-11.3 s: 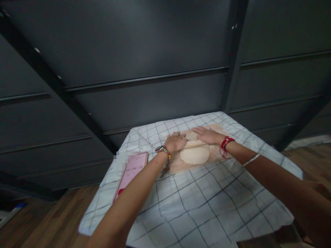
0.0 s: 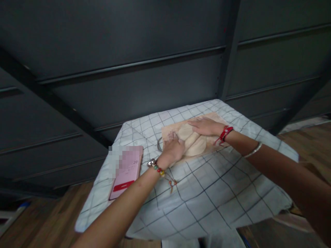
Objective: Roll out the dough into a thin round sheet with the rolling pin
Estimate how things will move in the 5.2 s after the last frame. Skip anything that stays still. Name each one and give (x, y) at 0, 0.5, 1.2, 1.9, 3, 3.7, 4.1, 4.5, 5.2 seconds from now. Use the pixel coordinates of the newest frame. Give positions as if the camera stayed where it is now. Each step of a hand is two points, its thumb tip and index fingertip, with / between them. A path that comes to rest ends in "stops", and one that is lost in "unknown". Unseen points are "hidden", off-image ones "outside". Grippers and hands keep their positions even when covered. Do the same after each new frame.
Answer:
wooden rolling pin: (191, 140) (194, 142) (190, 143) (196, 143) (196, 139) (200, 139) (206, 144) (207, 144) (201, 134)
left hand: (182, 140)/(176, 135) (185, 143)/(180, 137) (181, 143)/(177, 136) (188, 143)/(183, 136) (188, 140)/(183, 135) (192, 139)/(189, 140) (198, 137)/(194, 138) (200, 136)/(197, 135) (197, 121)/(193, 120)
right hand: (194, 130)/(189, 123) (194, 131)/(188, 123) (193, 132)/(188, 123) (198, 134)/(194, 126) (206, 138)/(202, 132) (213, 142)/(206, 138) (214, 143)/(209, 139) (214, 142)/(211, 140) (206, 125)/(203, 124)

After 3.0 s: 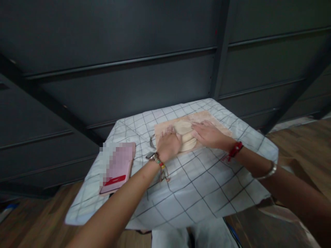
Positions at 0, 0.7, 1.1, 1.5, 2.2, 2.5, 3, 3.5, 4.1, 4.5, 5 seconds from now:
wooden rolling pin: (187, 137) (191, 136) (196, 141) (197, 142) (193, 132) (197, 139) (191, 132) (191, 141) (187, 131) (188, 135) (192, 131)
left hand: (179, 137)/(176, 133) (183, 137)/(181, 138) (188, 134)/(186, 136) (191, 134)/(189, 133) (188, 120)/(185, 119) (192, 137)/(191, 137) (188, 123)/(185, 118) (187, 141)/(184, 134) (179, 126)/(180, 128) (182, 128)/(184, 124) unknown
right hand: (196, 136)/(193, 130) (202, 139)/(197, 135) (203, 140)/(199, 136) (204, 139)/(201, 138) (197, 123)/(195, 123) (204, 139)/(202, 139) (195, 123)/(192, 120) (200, 143)/(197, 135) (191, 126)/(188, 126) (197, 138)/(191, 132) (198, 125)/(195, 124)

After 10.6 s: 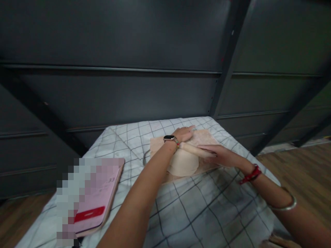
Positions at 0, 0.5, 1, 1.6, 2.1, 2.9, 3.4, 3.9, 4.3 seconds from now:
wooden rolling pin: (192, 149) (187, 158) (191, 149) (191, 153) (191, 145) (191, 143) (191, 146) (191, 143) (190, 146)
left hand: (193, 133)/(195, 127) (184, 148)/(191, 139) (188, 136)/(190, 131) (188, 148)/(192, 140) (187, 137)/(186, 133) unknown
right hand: (204, 159)/(195, 150) (201, 171)/(193, 159) (201, 151)/(200, 149) (198, 154)/(196, 147) (198, 138)/(196, 137) (195, 136)/(193, 137) (194, 140)/(193, 133) (192, 138)/(190, 134) (193, 144)/(189, 138)

